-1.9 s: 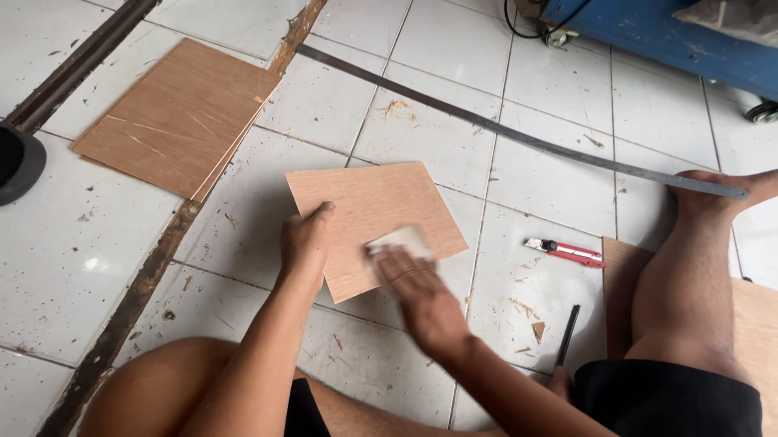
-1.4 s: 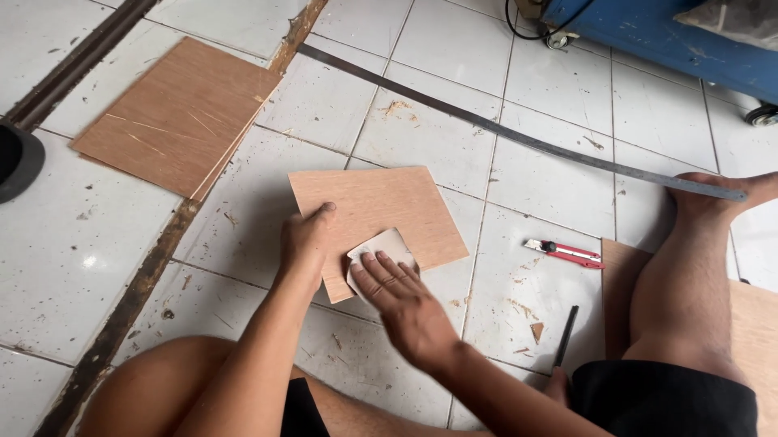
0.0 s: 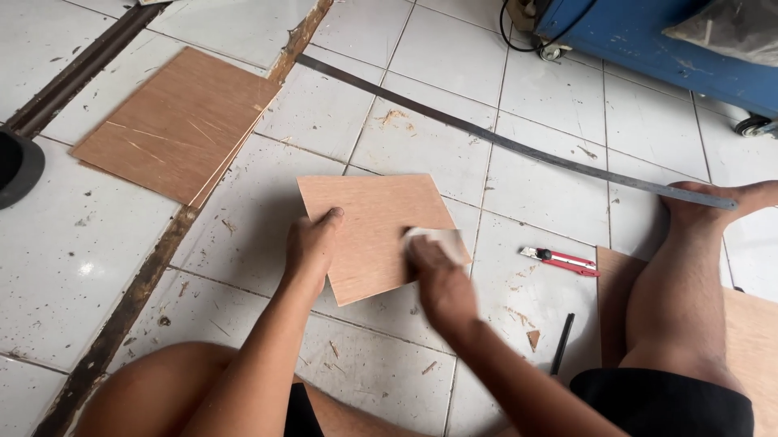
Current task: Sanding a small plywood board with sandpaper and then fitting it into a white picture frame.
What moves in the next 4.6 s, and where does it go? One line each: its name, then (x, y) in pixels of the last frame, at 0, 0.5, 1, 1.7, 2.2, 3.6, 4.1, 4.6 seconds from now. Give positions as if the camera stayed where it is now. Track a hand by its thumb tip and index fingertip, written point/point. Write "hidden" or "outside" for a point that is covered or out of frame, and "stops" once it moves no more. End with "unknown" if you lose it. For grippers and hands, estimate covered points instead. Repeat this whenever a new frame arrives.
piece of sandpaper: (436, 248) (469, 233) (465, 235) (412, 244) (448, 249) (473, 264) (469, 266) (440, 268)
left hand: (345, 211)/(340, 227) (348, 212)/(340, 229) (345, 215)/(336, 231) (346, 217)/(339, 230) (342, 217)/(339, 230) (332, 220)/(339, 230) (340, 216)/(331, 230) (345, 216)/(334, 230)
right hand: (427, 271)/(408, 255) (456, 254)/(444, 229) (453, 253)/(441, 230) (415, 270)/(396, 241) (447, 271)/(427, 252) (458, 289)/(449, 260) (461, 293)/(445, 262) (437, 303)/(418, 278)

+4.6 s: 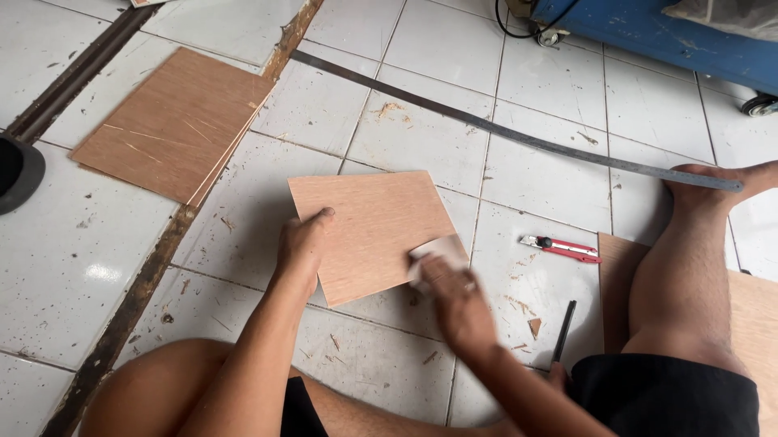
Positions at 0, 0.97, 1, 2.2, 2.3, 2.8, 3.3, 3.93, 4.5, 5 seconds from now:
small plywood board: (374, 232) (389, 242) (389, 242) (385, 244) (389, 245) (393, 249) (419, 233) (495, 194) (542, 181) (539, 226)
piece of sandpaper: (438, 260) (375, 251) (382, 247) (432, 200) (445, 194) (466, 201) (509, 214) stops
left hand: (340, 210)/(331, 225) (355, 219)/(346, 235) (353, 220)/(343, 236) (351, 219)/(345, 235) (351, 219)/(348, 237) (350, 227)/(343, 254) (352, 203)/(342, 231) (646, 229)/(604, 178) (465, 207)/(423, 168) (457, 205)/(451, 214)
right hand: (435, 295)/(416, 270) (378, 284)/(341, 246) (390, 278)/(359, 241) (422, 227)/(405, 200) (438, 214)/(425, 187) (462, 221)/(446, 193) (515, 229)/(512, 209) (588, 223)/(547, 217) (610, 200)/(581, 219) (514, 231)/(526, 168)

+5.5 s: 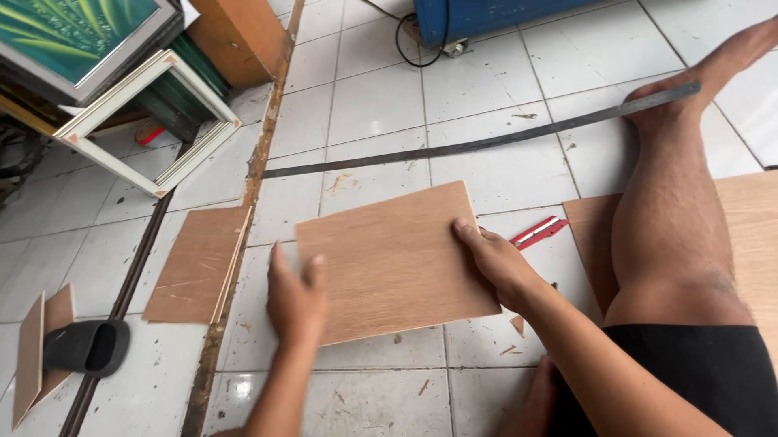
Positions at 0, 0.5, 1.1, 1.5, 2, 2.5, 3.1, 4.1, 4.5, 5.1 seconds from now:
small plywood board: (395, 263) (384, 280) (377, 286) (348, 281) (355, 280) (365, 294) (363, 293) (360, 299) (344, 299) (343, 296)
piece of sandpaper: (477, 233) (477, 233) (477, 233) (477, 233) (478, 238) (462, 237) (431, 278) (416, 245) (334, 291) hidden
left hand: (326, 256)/(296, 246) (452, 244)/(427, 203) (291, 294)/(308, 294) (297, 300)/(299, 303) (317, 292)/(315, 298) (335, 306)/(326, 305) (323, 300)/(321, 301) (306, 295)/(314, 296) (261, 302)/(273, 279) (256, 306)/(278, 276)
right hand: (459, 219)/(463, 237) (462, 229)/(444, 249) (439, 234)/(441, 248) (428, 270)/(437, 252) (453, 272)/(452, 259) (440, 277)/(443, 254) (392, 295)/(397, 258) (369, 252)/(384, 228) (294, 308)/(299, 273) (304, 275)/(316, 249)

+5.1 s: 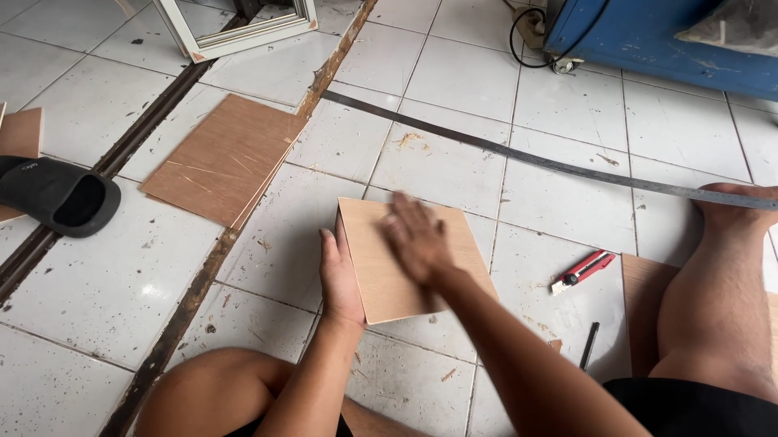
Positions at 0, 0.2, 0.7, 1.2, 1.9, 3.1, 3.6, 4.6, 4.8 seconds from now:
piece of sandpaper: hidden hidden hidden hidden hidden (487, 267) (442, 251) (402, 256) (402, 253)
left hand: (321, 231)/(346, 207) (343, 219)/(347, 207) (370, 229)/(354, 209) (368, 223)/(373, 206) (380, 244)/(365, 226) (366, 227)/(360, 218) (351, 228)/(367, 223) (359, 223)/(365, 217) (352, 222)/(351, 217)
right hand: (382, 218)/(389, 195) (422, 211)/(435, 197) (430, 247)/(431, 220) (440, 239)/(455, 214) (435, 266)/(441, 241) (457, 254)/(471, 235) (419, 251)/(428, 221) (382, 262)/(391, 224) (411, 243)/(422, 213)

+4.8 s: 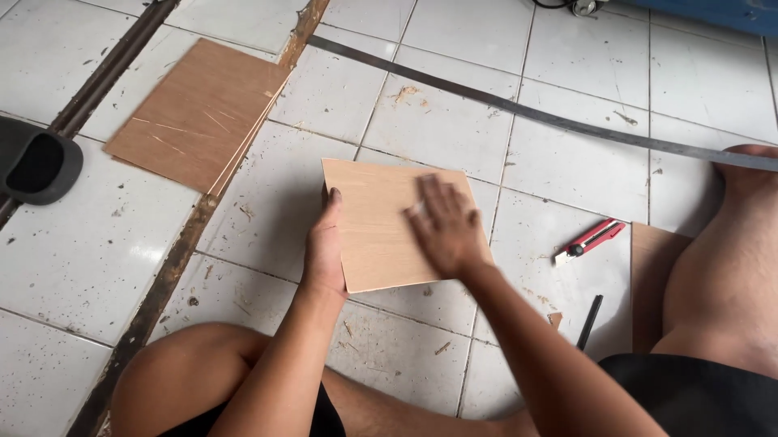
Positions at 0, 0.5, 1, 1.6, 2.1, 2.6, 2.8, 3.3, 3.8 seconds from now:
small plywood board: (406, 223) (401, 225) (408, 222) (454, 222) (403, 225) (456, 169) (411, 166) (427, 199) (549, 188)
piece of sandpaper: (392, 230) (391, 221) (391, 212) (484, 227) (554, 238) stops
left hand: (338, 192)/(339, 185) (324, 196)/(343, 187) (331, 192)/(353, 180) (374, 192)/(365, 169) (493, 247)/(482, 193) (440, 183)/(400, 129) (390, 191)/(410, 159) (346, 181)/(378, 180) (295, 212)/(296, 215)
right hand: (404, 214)/(417, 180) (379, 183)/(391, 157) (366, 217)/(375, 171) (550, 220)/(539, 219) (506, 230)/(480, 240) (515, 201)/(496, 210) (422, 211)/(431, 191) (487, 161)/(526, 132) (643, 219)/(638, 227)

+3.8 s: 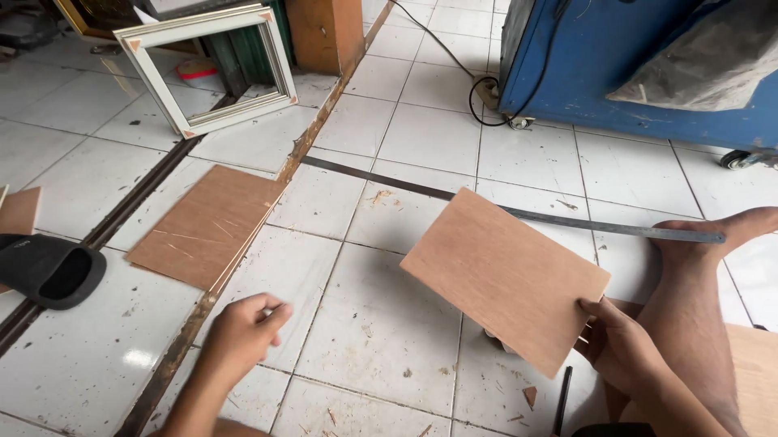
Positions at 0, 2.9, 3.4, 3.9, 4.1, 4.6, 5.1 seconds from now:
small plywood board: (506, 278) hidden hidden (420, 221) (465, 225) (529, 234) (441, 253)
white picture frame: (212, 73) (191, 55) (191, 40) (227, 56) (270, 166) (377, 291) (404, 265)
left hand: (289, 310)/(290, 314) (168, 77)/(158, 25) (180, 38)/(171, 34) (203, 110)/(210, 131) (239, 226)/(257, 246) (320, 322)/(345, 337) (350, 293)/(368, 316)

